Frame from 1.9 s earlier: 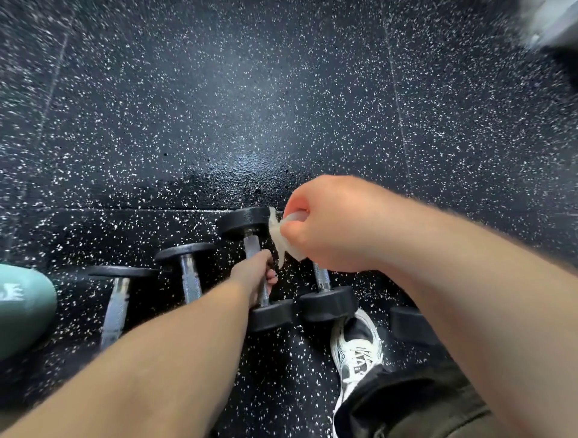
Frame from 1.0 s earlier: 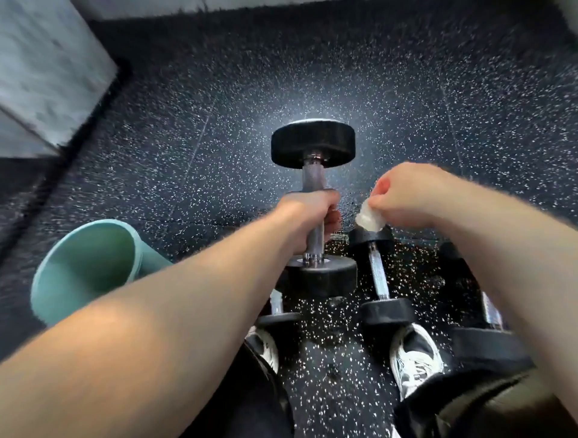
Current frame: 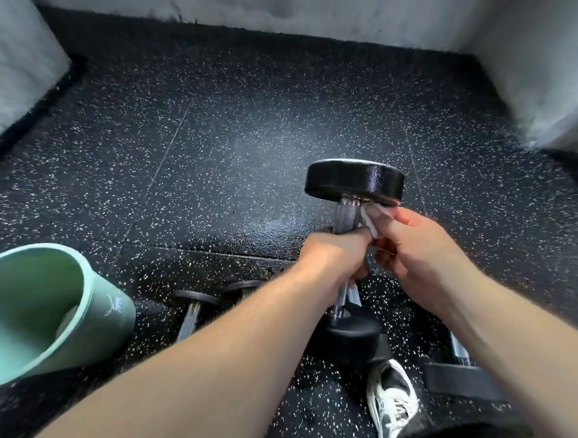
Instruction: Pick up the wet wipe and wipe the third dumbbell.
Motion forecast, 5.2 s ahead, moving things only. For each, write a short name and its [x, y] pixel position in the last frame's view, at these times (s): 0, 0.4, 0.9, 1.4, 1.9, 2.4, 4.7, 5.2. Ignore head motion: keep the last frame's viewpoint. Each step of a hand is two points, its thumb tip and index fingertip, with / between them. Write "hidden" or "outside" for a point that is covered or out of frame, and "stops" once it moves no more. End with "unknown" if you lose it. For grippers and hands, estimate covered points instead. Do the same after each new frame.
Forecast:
black dumbbell with chrome handle: [343, 257] [348, 256] [353, 259] [357, 258] [365, 265] [367, 263] hidden hidden
white wet wipe: [371, 218] [367, 216] [340, 216] [330, 210] [333, 217] [343, 212] [329, 218] [329, 212]
left hand: [374, 220]/[362, 240] [366, 229]/[354, 236] [371, 232]/[357, 233] [384, 250]/[377, 269] [398, 258]/[383, 287] [386, 255]/[388, 268] unknown
right hand: [366, 206]/[357, 215] [374, 225]/[353, 211] [351, 212]/[342, 210] [351, 212]/[346, 232] [356, 235]/[336, 253] [343, 230]/[347, 229] [329, 216]/[320, 216] [336, 209]/[336, 221]

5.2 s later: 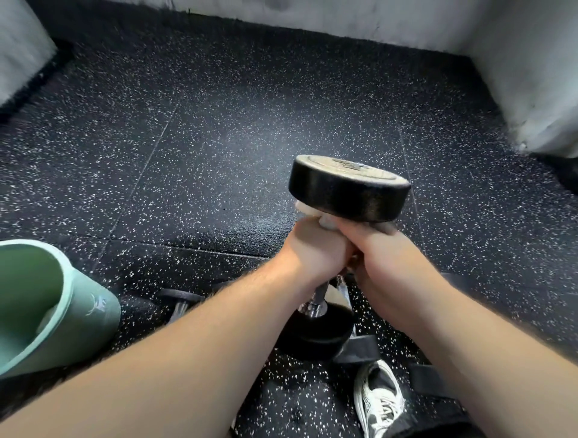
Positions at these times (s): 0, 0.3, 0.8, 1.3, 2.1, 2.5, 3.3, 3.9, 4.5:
black dumbbell with chrome handle: hidden [327, 253] [319, 241] [324, 246] [330, 254] [326, 252] [335, 248] [319, 250] [324, 255]
white wet wipe: [318, 216] [347, 208] [374, 246] [341, 286] [328, 306] [354, 278] [344, 283] [337, 286] [338, 288]
right hand: [326, 213]/[325, 226] [361, 197]/[352, 213] [367, 235]/[378, 258] [343, 289]/[342, 288] [315, 304]/[356, 303] [349, 290]/[369, 290] [341, 290]/[343, 297] [329, 296]/[348, 293] [331, 307]/[362, 300]

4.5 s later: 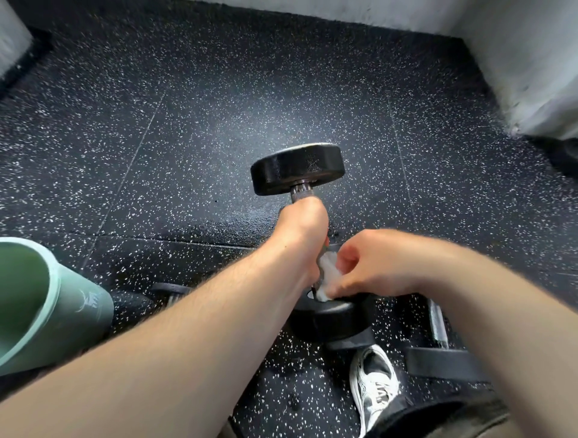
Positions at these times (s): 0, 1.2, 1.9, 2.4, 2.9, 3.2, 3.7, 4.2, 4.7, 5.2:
black dumbbell with chrome handle: [313, 242] [313, 244] [308, 242] [311, 243] [310, 245] [307, 247] [302, 246] [311, 250] [308, 244] [312, 246]
white wet wipe: [328, 275] [333, 276] [332, 275] [332, 271] [328, 275] [325, 277] [320, 280] [329, 273] [337, 266] [337, 279]
left hand: [313, 212]/[326, 216] [329, 201]/[326, 215] [324, 198]/[321, 206] [326, 199]/[319, 203] [331, 206]/[325, 209] [319, 207]/[319, 211] [316, 203]/[313, 208] [311, 200]/[317, 214] [318, 195]/[313, 206] [336, 193]/[335, 216]
right hand: [320, 293]/[352, 285] [342, 277]/[347, 273] [344, 279]/[310, 253] [332, 275]/[312, 246] [331, 284]/[304, 270] [309, 267]/[310, 261] [318, 284]/[315, 252] [304, 284]/[319, 248] [328, 271]/[319, 219] [330, 276]/[310, 255]

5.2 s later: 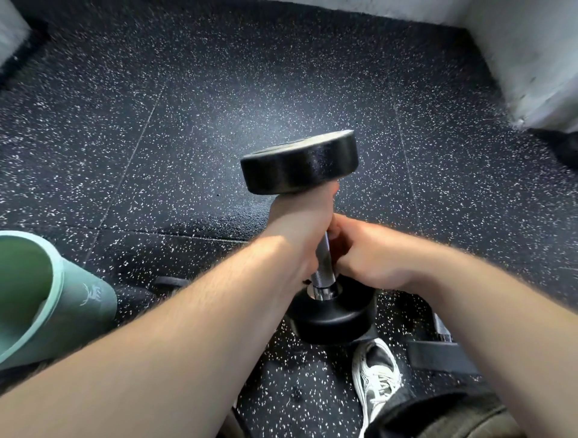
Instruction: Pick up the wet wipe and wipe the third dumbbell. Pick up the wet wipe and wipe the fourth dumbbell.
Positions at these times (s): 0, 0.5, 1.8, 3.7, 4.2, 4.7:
black dumbbell with chrome handle: [318, 239] [330, 251] [307, 239] hidden hidden [292, 301]
white wet wipe: [343, 272] [343, 288] [330, 273] [331, 268] stops
left hand: [342, 186]/[342, 209] [358, 210]/[362, 228] [330, 180]/[322, 199] unknown
right hand: [336, 269]/[316, 249] [349, 291]/[338, 299] [319, 280]/[311, 246] [341, 253]/[328, 257] unknown

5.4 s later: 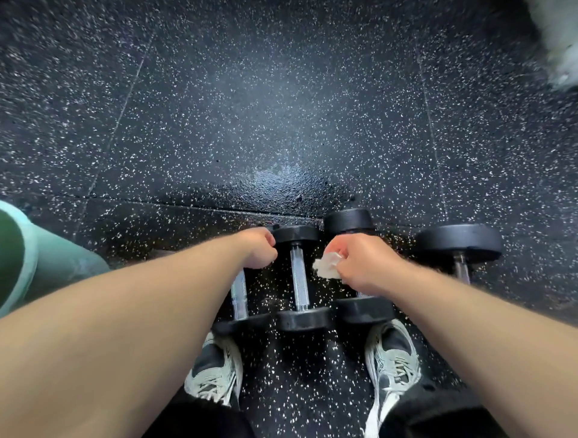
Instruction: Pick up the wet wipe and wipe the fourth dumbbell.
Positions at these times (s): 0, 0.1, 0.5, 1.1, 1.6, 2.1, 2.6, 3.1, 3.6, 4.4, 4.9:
white wet wipe: [328, 266] [313, 263] [300, 262] [305, 259] [301, 278] [304, 260] [301, 256] [303, 306] [304, 253] [304, 284] [300, 287]
left hand: [271, 251]/[273, 243] [275, 237]/[280, 226] [297, 231]/[299, 221] [296, 229]/[301, 222] [298, 229]/[303, 223] [311, 230]/[304, 230] [313, 230]/[305, 229] [309, 231]/[303, 228] [303, 228]/[293, 230] [305, 251]/[302, 229] [298, 243]/[312, 230]
right hand: [340, 259]/[323, 258] [325, 264]/[317, 263] [306, 256]/[303, 260] [304, 255]/[304, 256] [297, 279]/[299, 279] [302, 257]/[300, 257] [304, 261]/[303, 260] [301, 302]/[302, 305] [296, 253]/[300, 254] [295, 292]/[305, 290] [293, 288]/[302, 289]

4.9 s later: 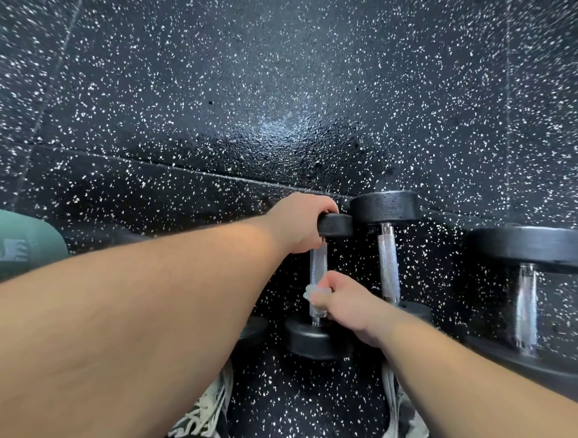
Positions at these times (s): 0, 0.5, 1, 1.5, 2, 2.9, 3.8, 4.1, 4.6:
black dumbbell with chrome handle: [319, 282] [305, 280] [305, 280] [304, 279] [304, 279] [303, 281] [327, 278] [314, 279] [305, 278]
white wet wipe: [315, 294] [320, 269] [312, 250] [310, 308] [327, 297] [313, 263] [324, 289] [312, 293] [317, 245]
left hand: [318, 234]/[338, 217] [308, 236]/[315, 211] [318, 212]/[315, 210] [328, 213]/[311, 217] [323, 225]/[325, 204] [317, 226]/[322, 205] [319, 229]/[341, 207] [307, 233]/[322, 210] [326, 215]/[329, 210]
right hand: [305, 294]/[317, 297] [313, 263]/[319, 270] [308, 249]/[311, 250] [314, 306]/[310, 307] [324, 295]/[327, 299] [306, 260]/[310, 265] [321, 286]/[329, 291] [307, 287]/[315, 296] [312, 239]/[317, 245]

